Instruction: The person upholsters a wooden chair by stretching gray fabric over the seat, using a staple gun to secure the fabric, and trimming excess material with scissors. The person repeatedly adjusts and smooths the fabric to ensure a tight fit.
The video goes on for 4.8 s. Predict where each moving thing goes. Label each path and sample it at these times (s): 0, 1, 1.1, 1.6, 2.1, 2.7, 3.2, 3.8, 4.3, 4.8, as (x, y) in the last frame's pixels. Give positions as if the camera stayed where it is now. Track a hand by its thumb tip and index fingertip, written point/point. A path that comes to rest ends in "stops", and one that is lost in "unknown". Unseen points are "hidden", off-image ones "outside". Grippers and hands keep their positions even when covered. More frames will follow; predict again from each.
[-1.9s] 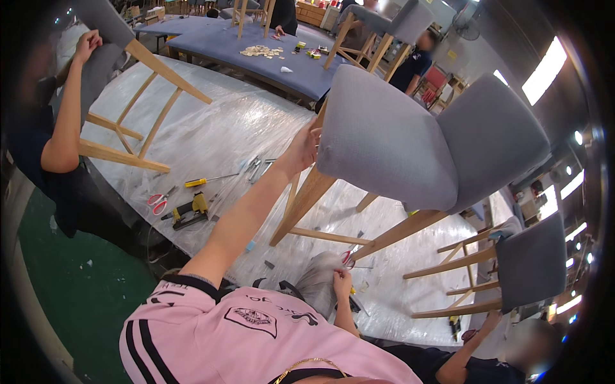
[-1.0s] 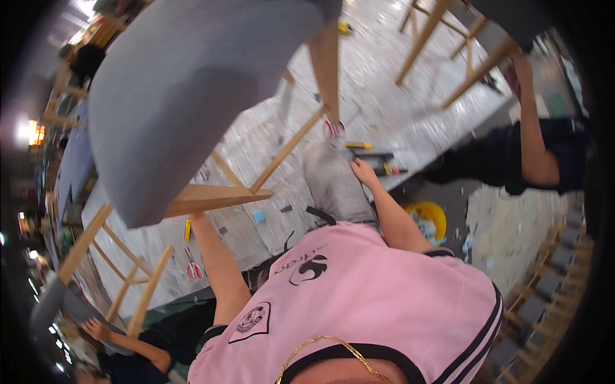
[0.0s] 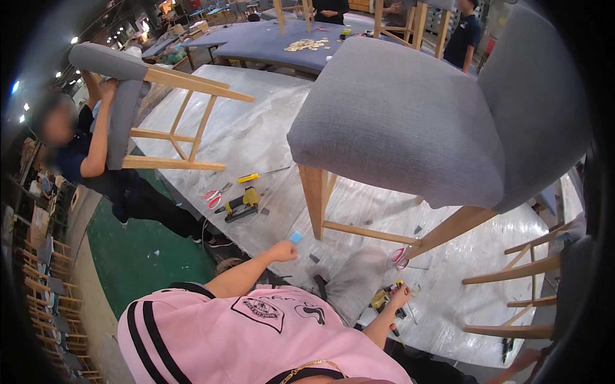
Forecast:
long yellow-handled screwdriver: (401, 285) (389, 264) (390, 274) (417, 266) (462, 213) (479, 142) (431, 180) (423, 168) (420, 172) (419, 166)
gray fabric seat cover: (397, 130) (397, 130) (397, 130) (389, 118) (392, 61) (385, 59) (383, 52) stops
small white wad of stuffing: hidden (369, 269) (372, 271) (404, 262) (443, 205) (459, 163) (469, 127) (469, 123) (464, 124) hidden
left hand: (296, 258)/(293, 255) (366, 272)/(374, 265) (367, 275)/(379, 266) (469, 205)/(481, 203) (463, 124)/(476, 118) (481, 129)/(476, 119) (483, 121)/(474, 111) (484, 129)/(477, 120) (485, 123)/(493, 100) (481, 125)/(479, 111)
right hand: (406, 281)/(404, 283) (378, 267)/(375, 267) (377, 269)/(374, 267) (398, 259)/(397, 258) (443, 206)/(445, 201) (470, 129)/(469, 131) (430, 186)/(415, 184) (419, 171)/(409, 167) (414, 178)/(407, 174) (414, 171)/(405, 169)

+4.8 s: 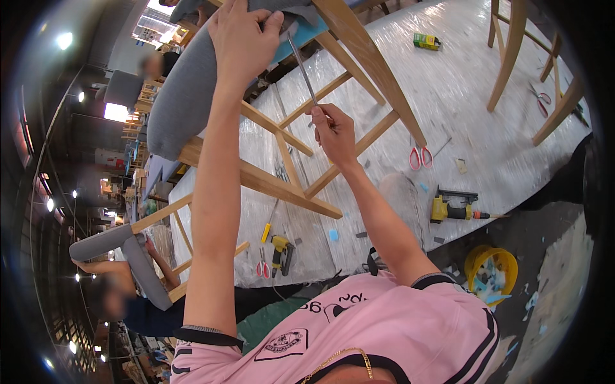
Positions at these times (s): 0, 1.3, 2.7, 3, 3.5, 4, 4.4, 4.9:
long yellow-handled screwdriver: (314, 100) (314, 161) (343, 183) (363, 177) (354, 171) (369, 166) (365, 167) (379, 162)
gray fabric seat cover: (197, 77) (248, 97) (270, 113) (269, 110) (277, 104) stops
left hand: (276, 17)/(264, 12) (313, 51)/outside (325, 77)/(285, 4) (331, 62)/outside (346, 49)/outside stops
right hand: (312, 111)/(309, 116) (313, 110)/(308, 122) (344, 146)/(340, 163) (359, 130)/(351, 153) (362, 116)/(351, 142) (368, 112)/(359, 141) (367, 118)/(359, 143) (368, 117)/(366, 139)

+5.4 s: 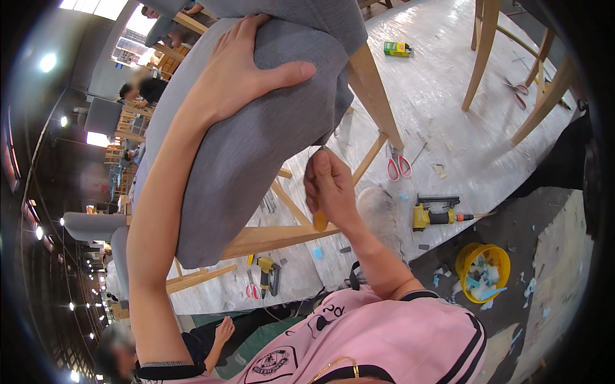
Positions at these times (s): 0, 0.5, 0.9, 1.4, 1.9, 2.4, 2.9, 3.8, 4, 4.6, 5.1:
long yellow-handled screwdriver: (319, 197) (323, 196) (341, 193) (307, 189) (297, 187) (381, 182) (384, 0) (442, 94) (374, 135) (417, 204) (408, 188)
gray fabric seat cover: (245, 134) (245, 132) (243, 134) (241, 135) (242, 134) (246, 131) (248, 133) (244, 136) (249, 130) (255, 110) (253, 101)
left hand: (308, 79)/(262, 16) (309, 81)/(262, 14) (307, 81)/(260, 17) (306, 77)/(260, 16) (304, 78)/(258, 16) (305, 76)/(262, 13) (304, 79)/(260, 15) (304, 75)/(262, 19) (299, 68)/(265, 19) (189, 190)/(204, 170) (220, 189)/(232, 178)
right hand: (322, 151)/(312, 176) (322, 145)/(312, 167) (332, 139)/(330, 168) (317, 141)/(303, 173) (311, 141)/(293, 173) (373, 176)/(366, 191) unknown

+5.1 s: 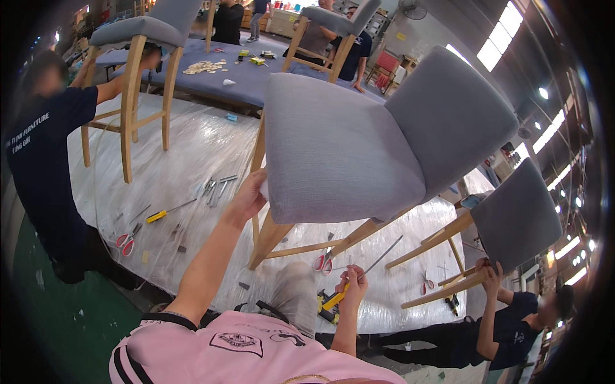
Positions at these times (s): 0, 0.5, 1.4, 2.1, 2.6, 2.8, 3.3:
long yellow-handled screwdriver: (360, 276) (338, 276) (331, 283) (383, 232) (386, 211) (382, 220) (344, 240)
gray fabric seat cover: (336, 154) (337, 155) (327, 153) (320, 152) (324, 138) (317, 142) (309, 156)
small white wad of stuffing: hidden hidden (317, 276) (379, 218) (383, 207) (385, 203) (378, 198)
left hand: (267, 167)/(281, 172) (267, 184)/(275, 189) (316, 280)/(328, 271) (393, 214)/(392, 206) (402, 209)/(401, 200) (408, 213)/(406, 203) (404, 207)/(401, 197)
right hand: (351, 269)/(349, 268) (330, 268)/(327, 268) (316, 281)/(317, 278) (378, 219)/(377, 214) (381, 201)/(380, 197) (384, 211)/(376, 208) (346, 243)/(327, 239)

